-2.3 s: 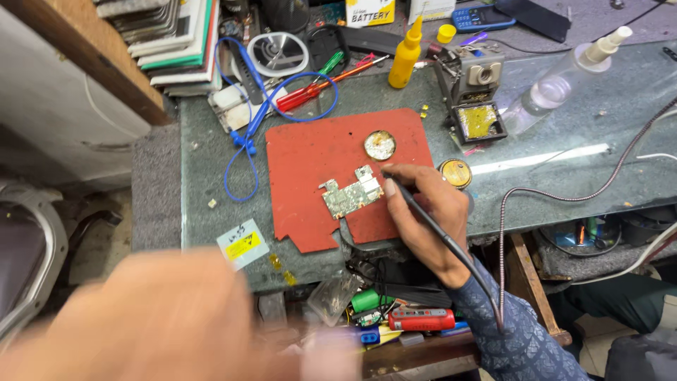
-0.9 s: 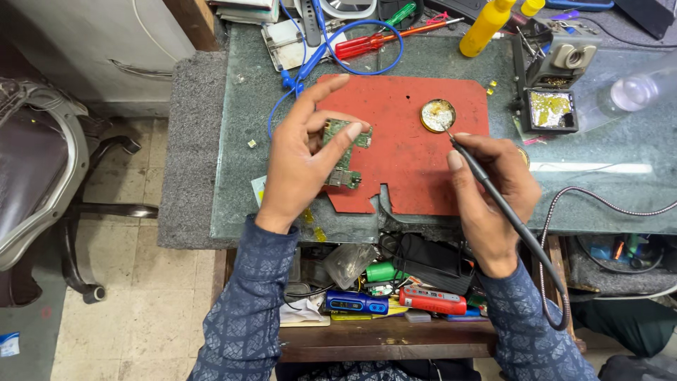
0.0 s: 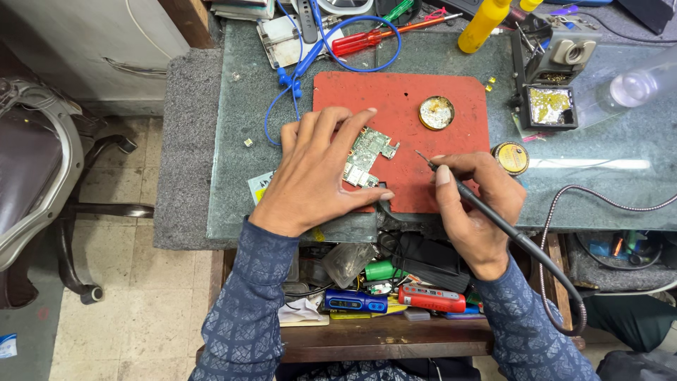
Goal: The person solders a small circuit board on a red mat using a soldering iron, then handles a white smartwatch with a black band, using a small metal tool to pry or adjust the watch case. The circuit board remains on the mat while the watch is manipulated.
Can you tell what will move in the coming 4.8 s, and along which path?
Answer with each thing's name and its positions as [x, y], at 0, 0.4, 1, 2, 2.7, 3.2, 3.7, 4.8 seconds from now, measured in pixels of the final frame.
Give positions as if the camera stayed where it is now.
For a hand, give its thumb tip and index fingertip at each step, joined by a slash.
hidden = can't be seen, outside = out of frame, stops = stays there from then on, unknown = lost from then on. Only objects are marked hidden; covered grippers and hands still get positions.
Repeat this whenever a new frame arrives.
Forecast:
small green circuit board: [367, 155] [380, 152] stops
black soldering iron: [475, 202] [475, 203] [461, 204] [424, 216] stops
left hand: [385, 197]/[370, 110] [372, 189]/[395, 118] [213, 113]/[181, 65] [360, 180]/[368, 131] stops
right hand: [445, 167]/[442, 163] [445, 168]/[441, 160] [428, 169]/[431, 160] [394, 198]/[396, 184] stops

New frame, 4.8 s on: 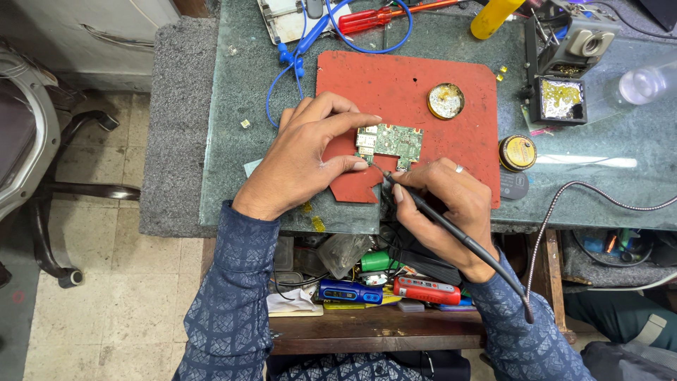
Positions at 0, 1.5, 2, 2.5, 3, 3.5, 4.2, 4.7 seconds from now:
small green circuit board: [389, 142] [382, 114] [382, 114] [382, 114] [406, 108] [407, 66] stops
black soldering iron: [426, 207] [598, 45] [603, 52] stops
white smartwatch with black band: hidden hidden outside [354, 138] [396, 91] [407, 116] [419, 146] [417, 147]
open round tin of flux and solder: [445, 102] [445, 102] [447, 103] [481, 78] stops
left hand: [364, 174]/[377, 122] outside outside [369, 161]/[371, 140] [411, 120]/[406, 93] [417, 146]/[418, 108] [425, 175]/[431, 142] [426, 173]/[428, 146]
right hand: [399, 191]/[402, 179] [597, 74]/[599, 80] [454, 129]/[469, 105] [479, 88]/[507, 41] [406, 138]/[420, 97] [437, 83]/[448, 59] [467, 143]/[432, 132] [451, 147]/[427, 141]

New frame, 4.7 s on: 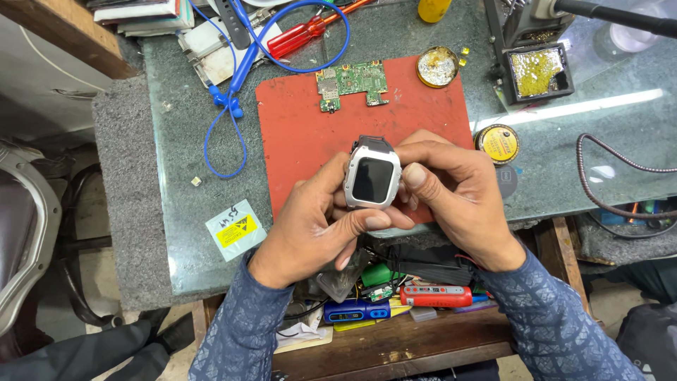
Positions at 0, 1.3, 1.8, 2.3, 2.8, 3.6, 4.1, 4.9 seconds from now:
white smartwatch with black band: [372, 179] [374, 173] [379, 171] [376, 160] [367, 152] [363, 156] [351, 167] [354, 157]
left hand: [384, 211]/[386, 172] [383, 208]/[385, 167] [377, 195]/[370, 158] [352, 180]/[347, 136] [333, 191]/[334, 123] [343, 168]/[321, 122] [326, 149]/[325, 129] [318, 146]/[322, 137]
right hand: [408, 173]/[386, 165] [407, 166]/[385, 164] [404, 186]/[397, 140] [396, 183]/[400, 133] [386, 181]/[401, 149] [384, 187]/[394, 154] [390, 180]/[394, 153] [398, 171]/[416, 157]

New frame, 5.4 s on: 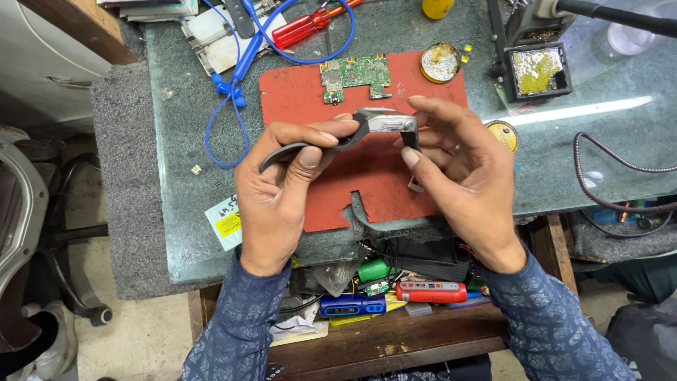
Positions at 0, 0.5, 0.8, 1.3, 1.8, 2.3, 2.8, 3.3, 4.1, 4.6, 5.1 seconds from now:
white smartwatch with black band: [389, 122] [394, 125] [408, 123] [379, 156] [377, 157] [379, 160] [386, 163] [380, 162] [400, 150] [388, 164] [362, 175]
left hand: [321, 146]/[330, 140] [331, 153]/[338, 148] [341, 164]/[355, 153] [367, 180]/[365, 144] [373, 181]/[365, 148] [385, 204]/[351, 145] [389, 205]/[361, 151] [384, 204]/[356, 142] [344, 174]/[364, 136] [373, 184]/[367, 141] [342, 156]/[330, 165]
right hand: [409, 157]/[418, 102] [405, 160]/[405, 110] [419, 146]/[420, 104] [398, 168]/[391, 132] [397, 171]/[390, 131] [409, 172]/[407, 125] [407, 172]/[407, 126] [400, 187]/[394, 124] [416, 164]/[403, 143] [410, 162]/[403, 172] [404, 158]/[390, 139]

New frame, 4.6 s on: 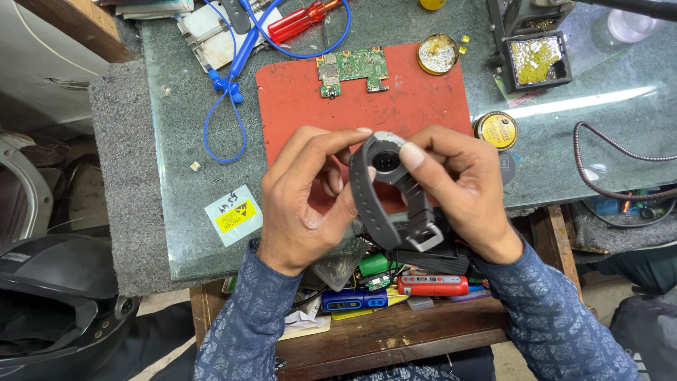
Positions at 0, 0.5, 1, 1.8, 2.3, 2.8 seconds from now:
white smartwatch with black band: [386, 156] [360, 167] [360, 155] stops
left hand: [370, 175]/[364, 132] [340, 148]/[328, 158] [327, 137]/[318, 163] [316, 136]/[306, 119] [356, 152]/[288, 84] [348, 155]/[296, 84]
right hand: [408, 153]/[401, 164] [402, 148]/[387, 131] [399, 153]/[404, 113] [409, 148]/[412, 124] [374, 186]/[394, 105] [403, 162]/[409, 102]

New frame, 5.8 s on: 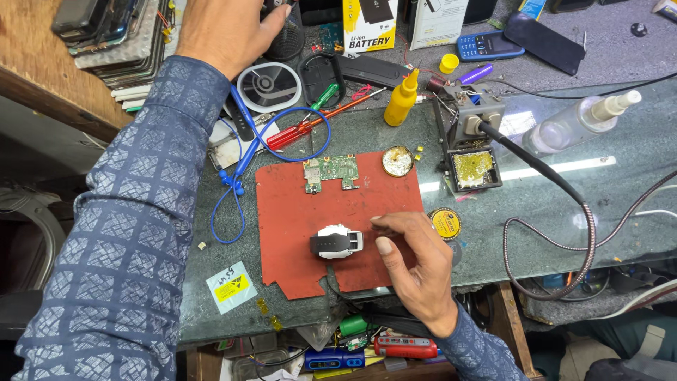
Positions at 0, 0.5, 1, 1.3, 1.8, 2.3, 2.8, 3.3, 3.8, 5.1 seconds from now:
thin metal tweezers: hidden hidden hidden [385, 302] [401, 270] [414, 261] [422, 249] [398, 266] [399, 263] [387, 258]
right hand: [379, 239]/[381, 223] [380, 239]/[382, 221] [387, 242]/[393, 214] [370, 303]/[381, 275] [399, 273]/[398, 267] [417, 259]/[419, 255] [422, 250]/[426, 245] [402, 261]/[406, 257] [407, 252]/[407, 251] [387, 254]/[380, 260]

